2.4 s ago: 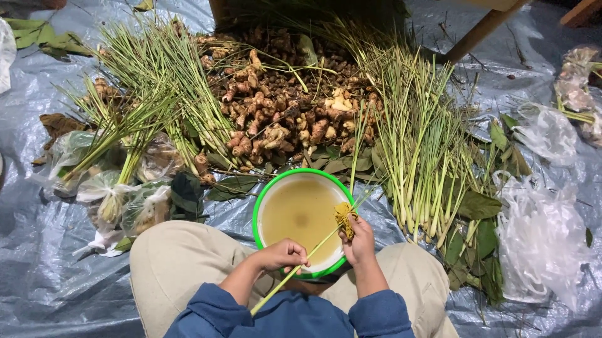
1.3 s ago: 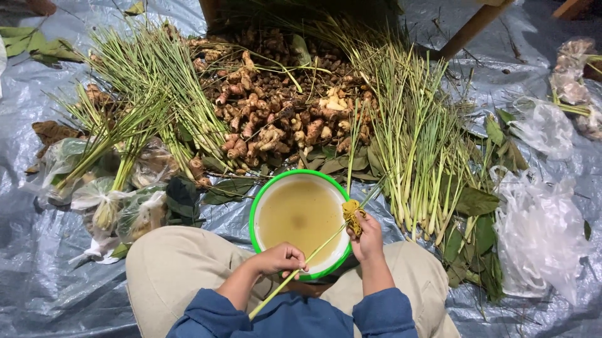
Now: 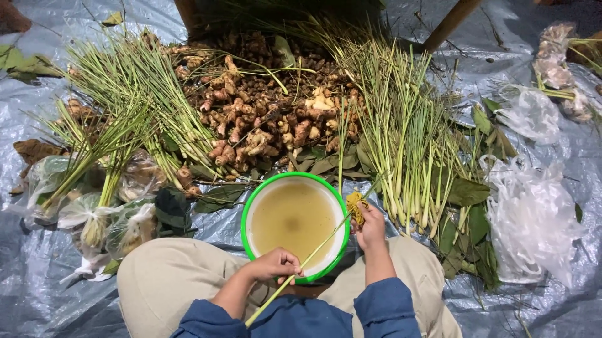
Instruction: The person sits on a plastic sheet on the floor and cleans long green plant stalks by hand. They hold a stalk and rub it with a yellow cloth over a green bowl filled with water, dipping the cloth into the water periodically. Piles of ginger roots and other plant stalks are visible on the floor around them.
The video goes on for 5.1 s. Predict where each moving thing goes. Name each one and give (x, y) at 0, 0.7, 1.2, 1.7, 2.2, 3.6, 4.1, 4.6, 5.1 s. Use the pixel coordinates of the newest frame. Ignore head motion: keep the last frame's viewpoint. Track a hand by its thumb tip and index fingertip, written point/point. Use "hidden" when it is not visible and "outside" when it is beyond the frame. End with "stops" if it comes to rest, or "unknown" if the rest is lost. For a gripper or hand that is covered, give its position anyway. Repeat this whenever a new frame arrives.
green lemongrass stalk: (314, 253) (315, 252) (317, 252) (320, 253) (320, 255) (321, 259) (301, 261) (288, 243) (293, 240)
yellow cloth: (356, 207) (361, 204) (366, 203) (379, 201) (387, 200) (406, 199) (416, 207) (332, 213) (296, 233)
left hand: (298, 272)/(298, 277) (298, 272)/(298, 277) (298, 274)/(300, 278) (298, 276)/(299, 280) (298, 276)/(297, 280) (299, 279)/(299, 284) (296, 268)/(301, 273) (285, 242)/(293, 244) (289, 244)/(293, 248)
right hand: (361, 204)/(356, 202) (365, 201)/(361, 199) (372, 200)/(368, 198) (386, 199)/(381, 198) (394, 198)/(389, 201) (414, 197)/(410, 199) (428, 207)/(422, 204) (338, 204)/(333, 212) (295, 231)/(298, 237)

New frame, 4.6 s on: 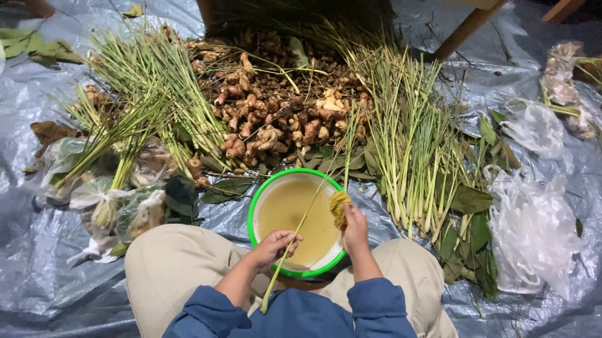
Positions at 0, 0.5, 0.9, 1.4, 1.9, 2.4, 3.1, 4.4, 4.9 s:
green lemongrass stalk: (294, 236) (300, 232) (328, 223) (314, 214) (312, 206) (324, 207) (330, 211) (324, 203) (321, 185)
yellow cloth: (340, 208) (304, 226) (338, 211) (308, 223) (301, 230) (313, 226) (323, 220) (312, 223) (300, 228)
left hand: (292, 235)/(299, 237) (296, 237)/(300, 241) (303, 258)/(306, 254) (297, 240)/(301, 239) (297, 241)/(297, 244) (302, 248)/(301, 255) (302, 251)/(307, 256) (298, 247)/(301, 251) (297, 239)/(296, 244)
right hand: (346, 200)/(340, 208) (303, 224)/(305, 229) (342, 206)/(339, 210) (311, 218)/(311, 224) (301, 228)/(301, 232) (315, 221)/(312, 222) (326, 215)/(323, 216) (317, 221)/(310, 221) (299, 229)/(302, 235)

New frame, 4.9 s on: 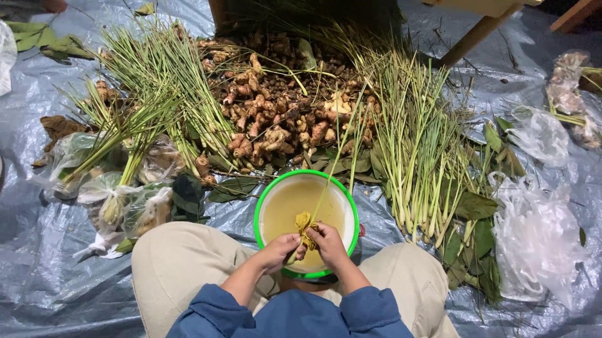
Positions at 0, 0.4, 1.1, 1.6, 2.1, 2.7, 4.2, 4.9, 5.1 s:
green lemongrass stalk: (326, 186) (328, 186) (331, 196) (336, 201) (340, 205) (344, 212) (314, 222) (319, 231) (321, 231)
yellow cloth: (305, 228) (305, 231) (311, 230) (319, 226) (327, 224) (337, 221) (307, 237) (319, 230) (321, 229)
left hand: (301, 239)/(300, 244) (301, 239)/(299, 248) (304, 242)/(303, 251) (307, 246)/(304, 255) (308, 250)/(305, 259) (308, 259)/(311, 264) (302, 251)/(297, 253) (304, 259)/(298, 262) (305, 261)/(298, 264)
right hand: (304, 229)/(306, 235) (303, 231)/(303, 238) (310, 228)/(311, 236) (321, 222)/(321, 226) (328, 218)/(327, 222) (342, 218)/(336, 214) (306, 233)/(307, 237) (320, 225)/(320, 230) (323, 224)/(323, 229)

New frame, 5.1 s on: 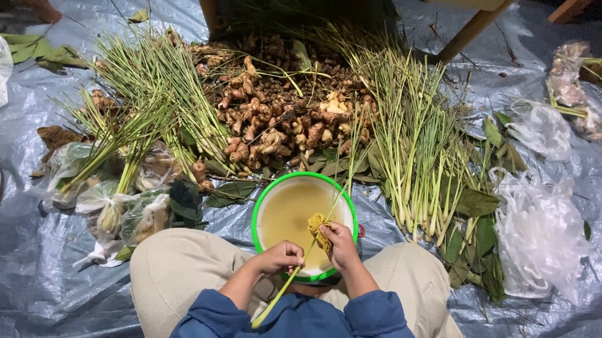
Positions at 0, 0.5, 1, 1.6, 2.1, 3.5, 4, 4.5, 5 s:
green lemongrass stalk: (319, 232) (320, 237) (316, 241) (301, 254) (300, 257) (308, 255) (309, 258) stops
yellow cloth: (319, 230) (327, 225) (325, 226) (314, 230) (311, 234) (331, 223) (339, 220) (347, 218) (352, 215)
left hand: (304, 263)/(297, 266) (303, 266)/(297, 269) (302, 250)/(309, 252) (300, 243)/(309, 252) (304, 252)/(301, 258) (306, 261)/(308, 267) (307, 264)/(308, 270) stops
right hand: (321, 225)/(321, 230) (331, 223)/(326, 223) (329, 222)/(324, 221) (319, 226)/(312, 226) (312, 230)/(314, 235) (336, 221)/(331, 218) (343, 218)/(339, 215) (350, 215)/(346, 212) (356, 213)/(352, 209)

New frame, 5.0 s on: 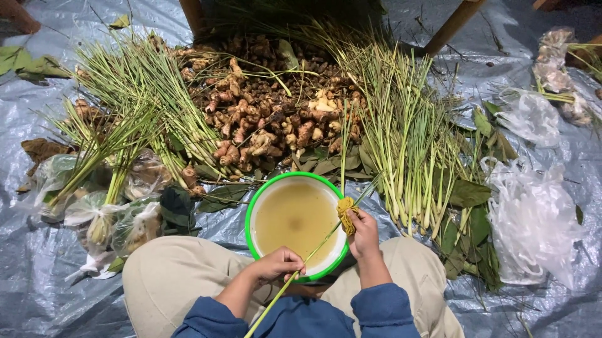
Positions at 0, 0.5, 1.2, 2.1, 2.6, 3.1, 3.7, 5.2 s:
yellow cloth: (346, 214) (350, 212) (355, 212) (363, 210) (369, 209) (373, 209) (377, 208) (391, 206)
left hand: (303, 268)/(303, 275) (302, 269)/(303, 276) (301, 271)/(302, 277) (302, 272)/(302, 279) (303, 273)/(302, 280) (301, 275)/(302, 280) (300, 275)/(301, 280) (299, 279)/(300, 287)
right hand: (350, 212)/(345, 208) (353, 211)/(349, 207) (358, 209)/(354, 205) (368, 208)/(364, 205) (371, 207)/(368, 203) (377, 207)/(374, 204) (381, 205)/(377, 204) (396, 205)/(392, 201)

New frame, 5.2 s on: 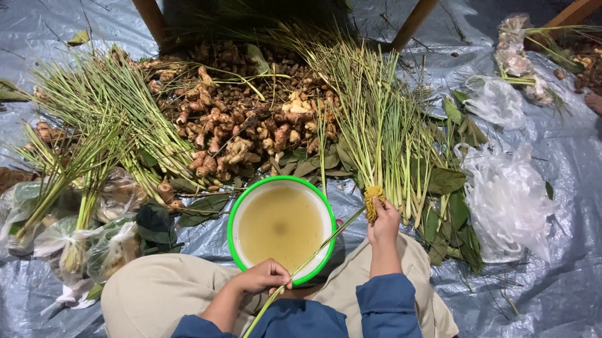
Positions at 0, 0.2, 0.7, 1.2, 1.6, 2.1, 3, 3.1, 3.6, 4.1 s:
green lemongrass stalk: (301, 267) (301, 267) (301, 266) (300, 263) (271, 259) (233, 224) (279, 267) (284, 263) (285, 265) (273, 267)
yellow cloth: (373, 201) (374, 201) (376, 201) (381, 200) (385, 203) (370, 204) (292, 241) (294, 240) (303, 235) (297, 237)
left hand: (288, 282)/(290, 290) (287, 282)/(289, 290) (288, 283)/(290, 289) (287, 278)/(289, 284) (273, 246)/(277, 252) (229, 223)/(236, 222) (280, 269)/(284, 265) (283, 270)/(285, 267) (268, 247)/(276, 250) (271, 247)/(284, 260)
right hand: (377, 199)/(373, 196) (378, 198)/(374, 195) (380, 198)/(377, 195) (386, 196)/(382, 195) (391, 198)/(387, 198) (375, 199)/(372, 203) (304, 234)/(292, 239) (306, 235)/(296, 242) (309, 231)/(302, 231) (300, 236)/(297, 235)

